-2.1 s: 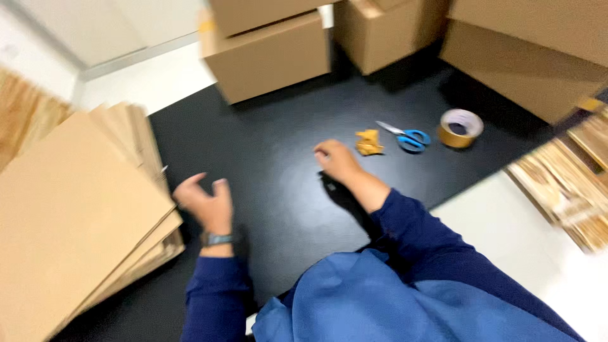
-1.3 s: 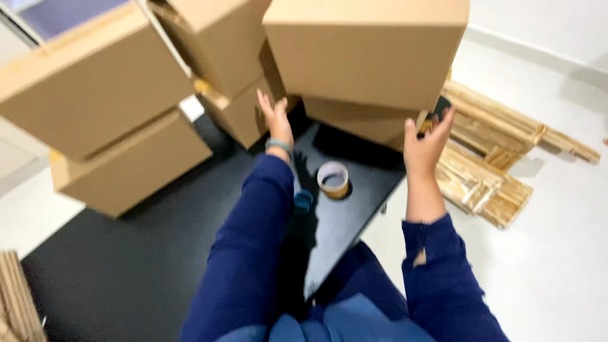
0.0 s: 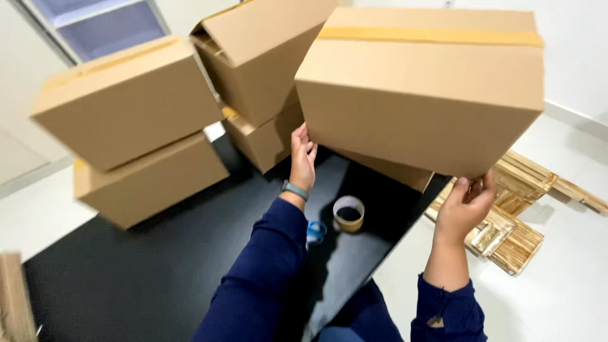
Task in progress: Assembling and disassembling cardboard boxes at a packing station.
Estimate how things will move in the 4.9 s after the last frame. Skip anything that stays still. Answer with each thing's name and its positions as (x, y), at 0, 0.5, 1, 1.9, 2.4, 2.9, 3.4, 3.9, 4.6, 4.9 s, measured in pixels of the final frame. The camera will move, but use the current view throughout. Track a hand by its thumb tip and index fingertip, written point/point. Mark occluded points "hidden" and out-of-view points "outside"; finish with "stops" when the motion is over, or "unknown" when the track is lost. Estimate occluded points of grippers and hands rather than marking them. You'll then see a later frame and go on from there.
brown cardboard box: (418, 93) (234, 185) (155, 274) (111, 318) stops
strip of yellow-brown packing tape: (429, 36) (429, 36) (429, 36) (121, 267) (94, 316) outside outside outside outside outside
left hand: (311, 143)/(307, 122) (155, 281)/(133, 254) outside (176, 291)/(162, 283) (135, 295)/(116, 294) (56, 303)/(48, 301) (31, 333)/(5, 330) (64, 294)/(38, 292) outside/(63, 341) outside/(158, 322)
right hand: (464, 179)/(490, 173) (325, 234)/(336, 221) (258, 289)/(260, 272) (167, 233)/(156, 237) (171, 262)/(173, 260) (102, 313)/(101, 275) (120, 300)/(113, 289) (113, 326)/(104, 310) outside outside

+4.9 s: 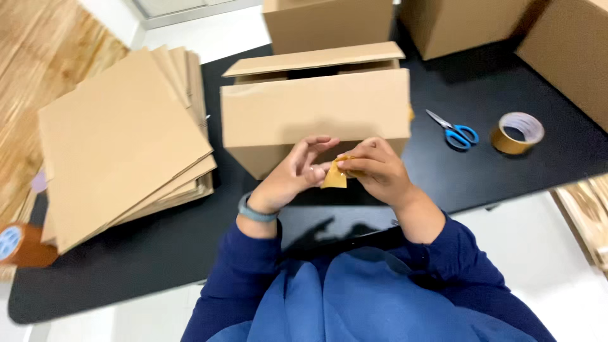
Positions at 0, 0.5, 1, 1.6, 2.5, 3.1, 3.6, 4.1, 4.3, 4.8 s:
brown cardboard box: (315, 106) (315, 106) (315, 106) (315, 106) (321, 94) (309, 112) (302, 119) (312, 106) (338, 112) (349, 123)
strip of yellow-brown packing tape: (335, 174) (391, 113) (412, 114) (418, 123) hidden hidden hidden hidden hidden hidden
crumpled wad of yellow-brown tape: (411, 114) (391, 110) (412, 113) (417, 124) (430, 127) stops
left hand: (326, 170)/(328, 138) (304, 147)/(292, 125) (290, 146)/(278, 124) (285, 146)/(274, 124) (270, 161)/(246, 149) (228, 160)/(209, 135) (328, 164)/(302, 127) (270, 148)/(279, 115) (240, 126)/(256, 110) (295, 214)/(259, 183)
right hand: (338, 170)/(338, 167) (387, 124)/(398, 107) (417, 123)/(422, 113) (422, 122)/(423, 106) (404, 129)/(431, 90) (384, 173)/(399, 151) (377, 182)/(386, 168) (354, 185)/(372, 151) (324, 232)/(321, 199) (422, 141)/(453, 116)

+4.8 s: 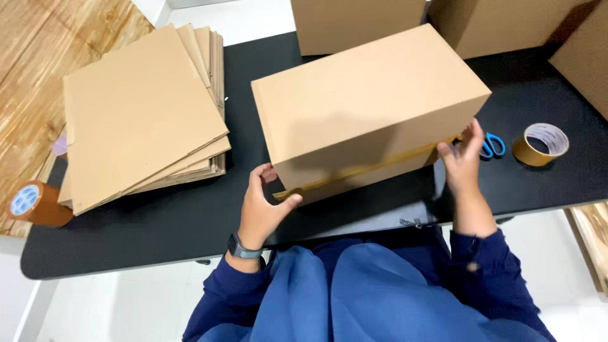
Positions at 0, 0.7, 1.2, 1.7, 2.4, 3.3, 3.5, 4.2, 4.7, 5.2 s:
brown cardboard box: (366, 112) (331, 107) (329, 107) (296, 99) (296, 99) (299, 87) (300, 83) (291, 84) stops
strip of yellow-brown packing tape: (366, 167) (327, 162) (309, 168) (315, 174) (411, 146) (465, 167) (427, 155) (367, 206) (368, 180) (369, 181)
left hand: (301, 199)/(269, 165) (255, 174)/(241, 176) (308, 185)/(305, 192) (356, 229)/(352, 207) (302, 174)/(266, 137) (344, 133)/(330, 82) (340, 132)/(328, 81) (369, 177)/(360, 152) (376, 195)/(366, 160) (370, 202)/(346, 155)
right hand: (437, 142)/(472, 119) (392, 153)/(413, 145) (388, 151)/(410, 146) (337, 196)/(343, 179) (466, 153)/(471, 145) (420, 170)/(436, 156) (409, 167)/(433, 143) (369, 205)/(381, 178) (370, 196)/(366, 181) (367, 187)/(379, 161)

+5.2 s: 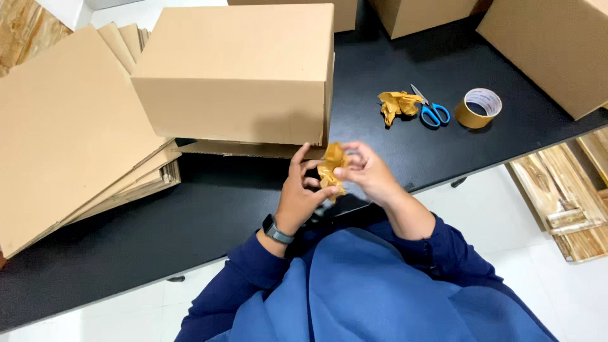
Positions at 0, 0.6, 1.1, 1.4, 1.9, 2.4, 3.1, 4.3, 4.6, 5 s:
brown cardboard box: (239, 78) (239, 78) (239, 78) (239, 78) (260, 86) (275, 93) (263, 80) (272, 82) (263, 86) (259, 89)
strip of yellow-brown packing tape: (333, 168) (385, 110) (387, 114) (388, 110) hidden hidden hidden hidden hidden hidden
crumpled wad of yellow-brown tape: (399, 105) (385, 114) (387, 116) (388, 111) (403, 112) stops
left hand: (337, 188)/(306, 146) (310, 177)/(306, 165) (283, 167)/(282, 159) (248, 168)/(248, 162) (271, 167)/(272, 169) (299, 200)/(299, 188) (185, 126)/(199, 102) (222, 170)/(197, 146) (217, 178)/(195, 156) (194, 170)/(137, 149)
right hand: (332, 173)/(340, 146) (389, 114)/(387, 103) (385, 119)/(391, 114) (388, 107)/(397, 104) (350, 127)/(349, 120) (373, 88)/(376, 82) (297, 145)/(341, 100) (363, 136)/(365, 133) (356, 141)/(356, 137) (354, 153)/(363, 132)

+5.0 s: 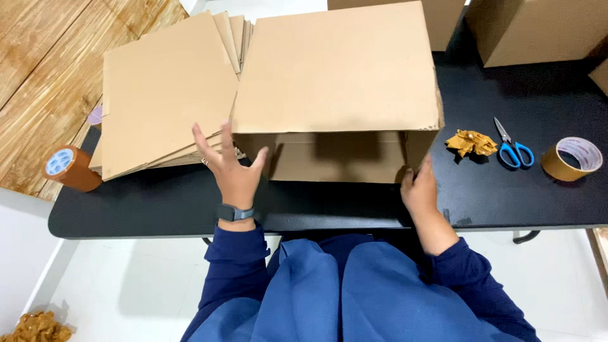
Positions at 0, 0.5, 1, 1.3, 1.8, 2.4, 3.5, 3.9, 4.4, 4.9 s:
brown cardboard box: (337, 90) (322, 119) (341, 115) (370, 112) (367, 96) (359, 93) (363, 107) (362, 111) (385, 111) (392, 136)
left hand: (261, 149)/(225, 118) (342, 217)/(282, 188) (347, 210)/(345, 190) (334, 204)/(337, 192) (287, 175)/(280, 166) (262, 155)/(250, 147) (355, 213)/(348, 185) (341, 213)/(332, 188) (365, 217)/(358, 173) (381, 235)/(390, 200)
right hand: (411, 174)/(426, 155) (374, 230)/(388, 206) (464, 117)/(445, 107) (477, 123)/(448, 114) (426, 127)/(414, 121) (429, 146)/(447, 143) (400, 142)/(454, 112) (439, 137)/(443, 128) (468, 135)/(470, 130) (502, 161)/(491, 136)

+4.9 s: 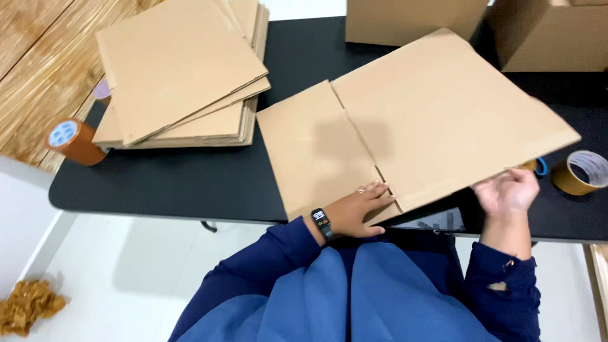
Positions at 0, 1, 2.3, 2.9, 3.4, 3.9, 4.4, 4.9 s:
brown cardboard box: (404, 133) (367, 97) (183, 73) (184, 70) (199, 77) (182, 74) (186, 67) (186, 67)
stack of flattened cardboard boxes: (181, 71) (181, 71) (181, 71) (189, 93) (195, 88) (181, 85) (189, 77) (189, 77)
left hand: (382, 231)/(394, 197) (284, 159)/(278, 142) (171, 139)/(155, 159) (147, 138)/(109, 151) (120, 139)/(95, 152) (129, 131)/(95, 145) (174, 114)/(136, 110) (347, 11)/outside

